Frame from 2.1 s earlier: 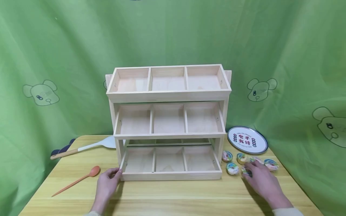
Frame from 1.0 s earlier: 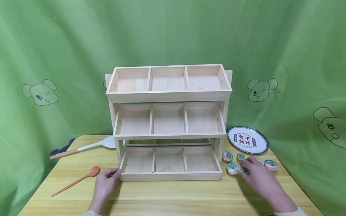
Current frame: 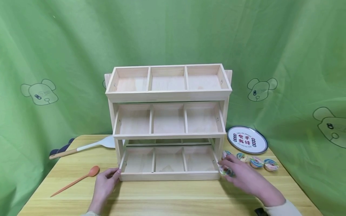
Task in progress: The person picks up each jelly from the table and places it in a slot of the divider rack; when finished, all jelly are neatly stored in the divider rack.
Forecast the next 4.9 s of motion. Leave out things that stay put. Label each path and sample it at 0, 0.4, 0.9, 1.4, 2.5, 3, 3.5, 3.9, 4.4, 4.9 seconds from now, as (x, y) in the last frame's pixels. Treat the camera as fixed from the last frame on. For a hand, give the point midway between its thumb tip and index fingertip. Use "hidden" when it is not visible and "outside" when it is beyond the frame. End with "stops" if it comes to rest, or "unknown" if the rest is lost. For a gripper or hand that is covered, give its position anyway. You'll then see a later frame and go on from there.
small jelly cup with colorful lid: (225, 170) (221, 170) (212, 167) (203, 165) (188, 162) (180, 161) (173, 160) (166, 158) (156, 156) (145, 155)
right hand: (228, 169) (224, 169) (216, 166) (207, 165) (191, 162) (184, 161) (177, 159) (171, 158) (160, 156) (150, 155)

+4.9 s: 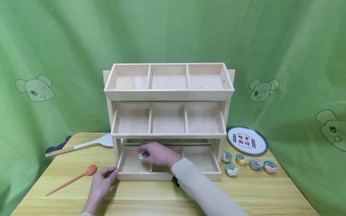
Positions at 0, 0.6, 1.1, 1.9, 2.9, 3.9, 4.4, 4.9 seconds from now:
small jelly cup with colorful lid: (143, 155) (134, 155) (129, 160) stops
right hand: (149, 155) (141, 156) (137, 161) (141, 159) (158, 165) (181, 167) (193, 166) (208, 164)

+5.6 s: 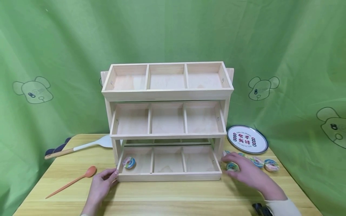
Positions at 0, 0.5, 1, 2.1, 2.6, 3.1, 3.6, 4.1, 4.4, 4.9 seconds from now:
small jelly cup with colorful lid: (232, 168) (232, 168) (233, 169) (234, 168) (222, 164) (206, 162) (191, 162) (179, 162) (175, 161) (167, 161)
right hand: (230, 165) (235, 168) (235, 168) (236, 166) (225, 163) (210, 162) (195, 162) (184, 163) (180, 161) (172, 162)

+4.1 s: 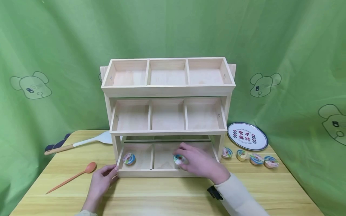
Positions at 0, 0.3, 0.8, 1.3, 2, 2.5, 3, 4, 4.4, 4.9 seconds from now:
small jelly cup with colorful lid: (180, 159) (175, 158) (167, 158) (156, 157) (144, 159) (141, 161) stops
right hand: (184, 160) (180, 158) (172, 159) (161, 157) (150, 158) (147, 161) (146, 163) (165, 158) (176, 158) (192, 158)

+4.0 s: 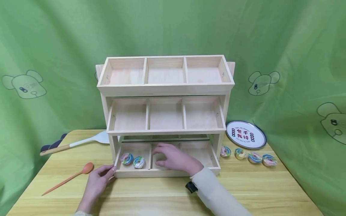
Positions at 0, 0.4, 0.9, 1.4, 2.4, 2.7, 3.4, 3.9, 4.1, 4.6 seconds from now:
right hand: (163, 158) (174, 158) (191, 158) (208, 160) (254, 155) (262, 155) (269, 157) (269, 157) (270, 157) (274, 159)

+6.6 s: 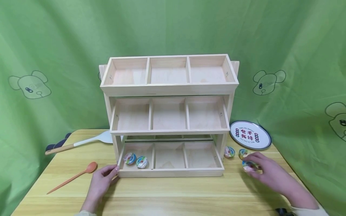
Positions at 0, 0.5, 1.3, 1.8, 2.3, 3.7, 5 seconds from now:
small jelly cup with colorful lid: (249, 166) (244, 164) (233, 163) (227, 163) (216, 160) (188, 156) (163, 152)
right hand: (250, 165) (245, 163) (235, 163) (230, 163) (219, 161) (193, 156) (168, 152)

